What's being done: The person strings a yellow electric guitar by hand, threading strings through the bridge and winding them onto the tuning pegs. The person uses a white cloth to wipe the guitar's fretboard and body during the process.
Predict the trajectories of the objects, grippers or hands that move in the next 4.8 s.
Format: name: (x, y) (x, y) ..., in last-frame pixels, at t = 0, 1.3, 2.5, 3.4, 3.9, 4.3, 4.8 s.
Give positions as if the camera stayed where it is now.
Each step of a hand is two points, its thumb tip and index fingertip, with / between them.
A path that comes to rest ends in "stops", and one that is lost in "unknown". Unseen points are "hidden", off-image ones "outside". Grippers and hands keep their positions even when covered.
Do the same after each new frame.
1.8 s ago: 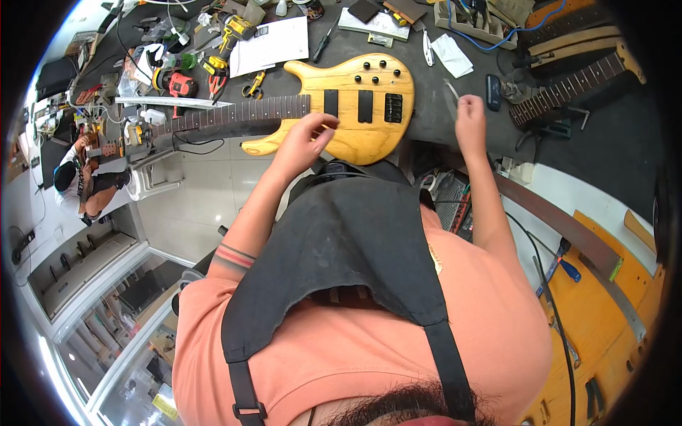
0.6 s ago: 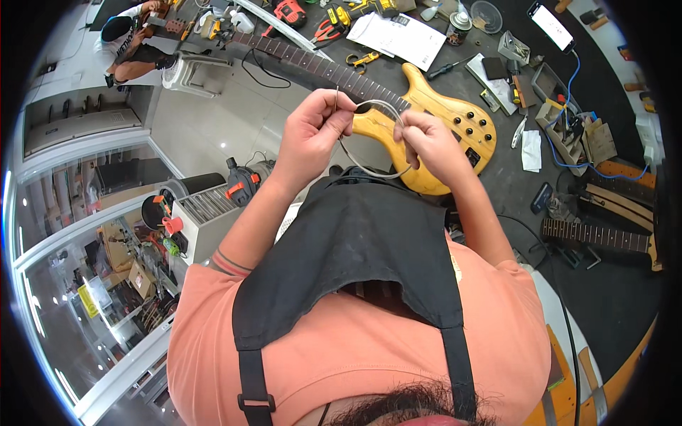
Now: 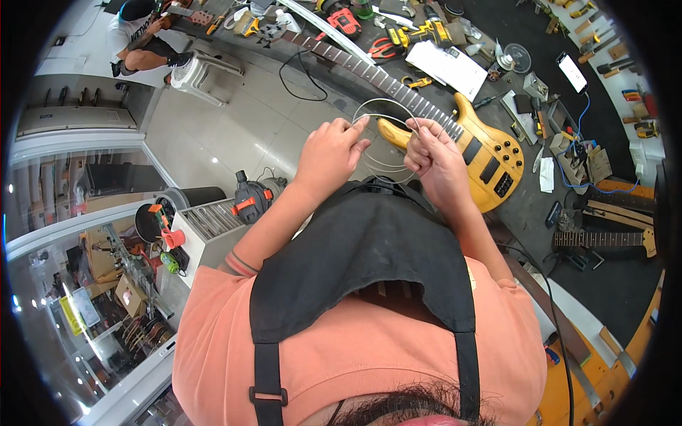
thick silver bass string: (384, 133) (301, 168) (381, 198) (448, 210) (431, 198) (478, 228) (484, 228)
left hand: (364, 144)/(364, 120) (177, 166)/(180, 166) (404, 195)/(409, 201) (374, 162)/(373, 162) (398, 175)/(397, 174) (413, 190)/(409, 186) (486, 193)/(482, 188)
right hand: (425, 129)/(409, 125) (408, 140)/(396, 138) (458, 180)/(455, 161) (509, 217)/(505, 213) (500, 208)/(498, 207) (509, 199)/(509, 197) (502, 201)/(502, 198)

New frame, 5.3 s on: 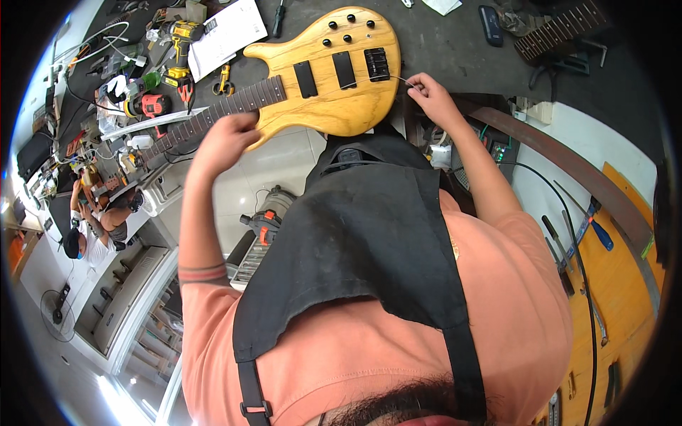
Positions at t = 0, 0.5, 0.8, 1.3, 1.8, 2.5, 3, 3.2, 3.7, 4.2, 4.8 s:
thick silver bass string: (399, 79) (274, 114) (235, 124) (206, 137) (210, 128) (228, 117) stops
thinner silver bass string: hidden hidden hidden hidden hidden hidden hidden hidden hidden (476, 35) (405, 51)
white Elixir string packet: (237, 27) (237, 27) (237, 27) (237, 27) (237, 27) (255, 17) (222, 65) (239, 66) (326, 63) (404, 66) outside
left hand: (256, 135)/(245, 138) (125, 207)/(124, 214) (103, 216)/(103, 222) (88, 216)/(91, 220) (123, 175)/(125, 178) (213, 179)/(215, 176) (208, 88)/(213, 73) (233, 83)/(239, 67) (312, 77)/(314, 56) (364, 88)/(362, 82) (366, 34)/(381, 33)
right hand: (410, 91)/(409, 86) (431, 100)/(430, 101) (446, 101)/(448, 100) (438, 92)/(441, 91) (382, 65)/(395, 53) (271, 8)/(285, 3) (247, 92)/(255, 95) (277, 83)/(292, 83) (340, 46)/(321, 16) (516, 27)/(503, 29) (453, 33)/(437, 33)

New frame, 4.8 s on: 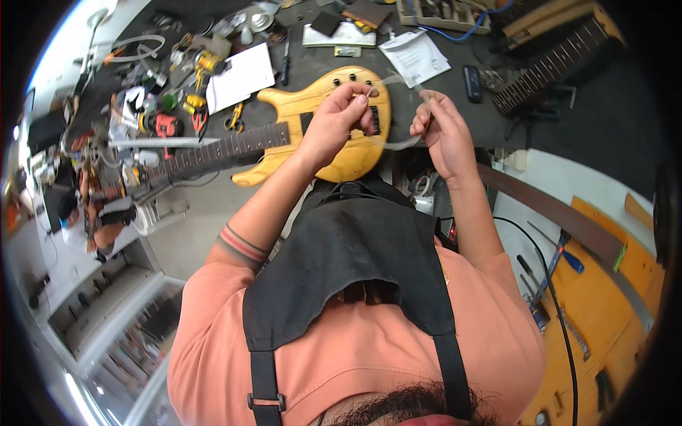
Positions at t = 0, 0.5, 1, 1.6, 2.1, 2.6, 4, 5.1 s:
thinner silver bass string: (394, 112) (303, 152) (262, 181) (251, 228) (237, 239) (251, 224) (227, 256) (210, 240)
left hand: (365, 95)/(376, 95) (275, 141)/(281, 144) (240, 172)/(248, 173) (237, 232)/(246, 232) (204, 241)/(214, 240) (253, 229)/(250, 221) (181, 303)/(181, 302) (194, 253)/(200, 249)
right hand: (434, 96)/(421, 97) (310, 117)/(311, 137) (267, 152)/(277, 160) (247, 194)/(248, 202) (240, 201)/(233, 199) (236, 217)/(230, 216) (309, 142)/(299, 146) (214, 225)/(215, 202)

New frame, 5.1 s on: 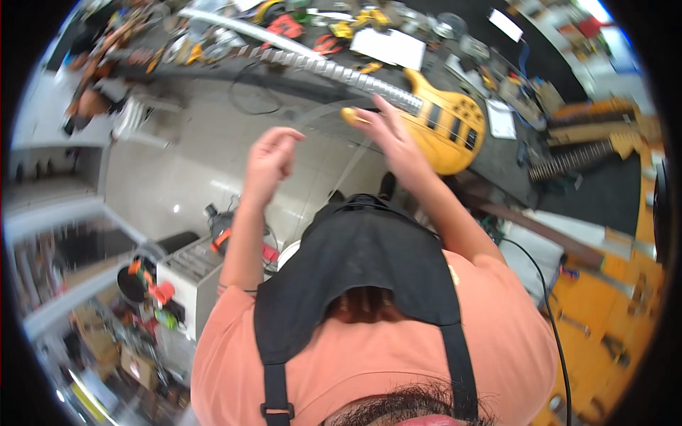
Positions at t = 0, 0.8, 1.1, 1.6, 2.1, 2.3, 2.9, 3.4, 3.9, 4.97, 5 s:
thinner silver bass string: (336, 133) (464, 177) (474, 180) (480, 169) (486, 170) (496, 167) (497, 139) (497, 139) (495, 138) (501, 128) (499, 127)
left hand: (291, 138)/(301, 138) (380, 178)/(377, 179) (393, 174)/(390, 176) (403, 173)/(394, 172) (461, 138)/(458, 137) (460, 146)/(456, 144) (464, 143)/(460, 140) (465, 142)/(463, 140) (455, 140)/(453, 140) (388, 97)/(384, 101) (374, 91)/(371, 96)
right hand: (377, 117)/(369, 104) (487, 155)/(483, 153) (475, 153)/(471, 151) (473, 151)/(474, 150) (471, 149)/(474, 148) (471, 151)/(475, 150) (471, 148)/(475, 145) (468, 148)/(473, 145) (465, 146)/(472, 144) (473, 164)/(473, 167) (475, 165)/(474, 167)

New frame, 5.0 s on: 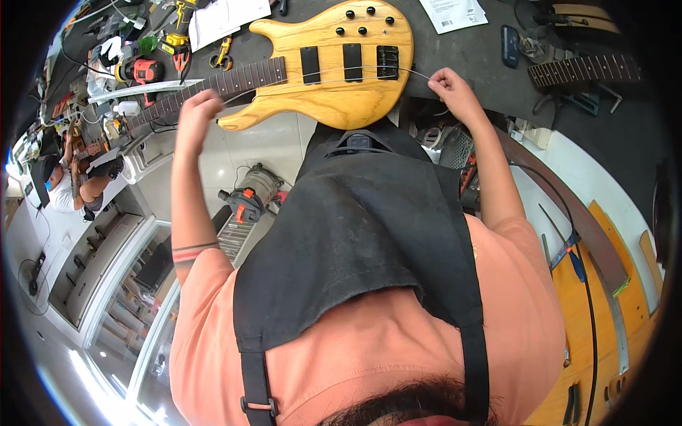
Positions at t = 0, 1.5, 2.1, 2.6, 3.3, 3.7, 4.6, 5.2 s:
thinner silver bass string: (373, 67) (241, 80) (233, 82) (222, 88) stops
left hand: (215, 104)/(218, 108) (110, 143)/(112, 140) (125, 134)/(129, 128) (161, 133)/(150, 122) (207, 114)/(196, 90) (174, 121)/(164, 103) (242, 109)/(235, 81) (231, 124)/(233, 116)
right hand: (429, 82)/(432, 83) (387, 81)/(400, 65) (243, 95)/(233, 70) (197, 116)/(183, 94) (233, 105)/(222, 79) (227, 110)/(221, 82) (303, 93)/(307, 82) (336, 4)/outside

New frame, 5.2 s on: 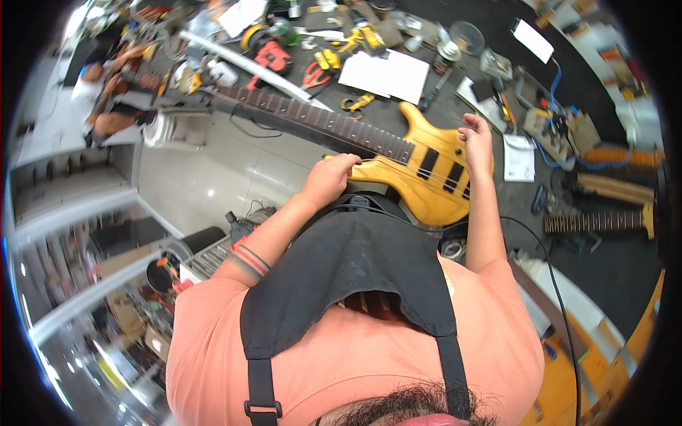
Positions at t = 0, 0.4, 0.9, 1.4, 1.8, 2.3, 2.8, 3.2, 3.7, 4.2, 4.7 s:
small silver metal clamp: hidden hidden hidden hidden (243, 26) (320, 34) (289, 101) (348, 151) (409, 151) (415, 164) (408, 161)
left hand: (351, 169)/(357, 164) (282, 176)/(287, 170) (209, 141)/(212, 136) (188, 174)/(191, 170) (177, 144)/(180, 141) (215, 159)/(220, 156) (287, 124)/(294, 111) (348, 154)/(353, 148) (406, 149)/(410, 146) (411, 159)/(409, 163) (385, 178)/(387, 174)
right hand: (464, 130)/(464, 116) (356, 102)/(352, 101) (121, 48)/(114, 45) unknown

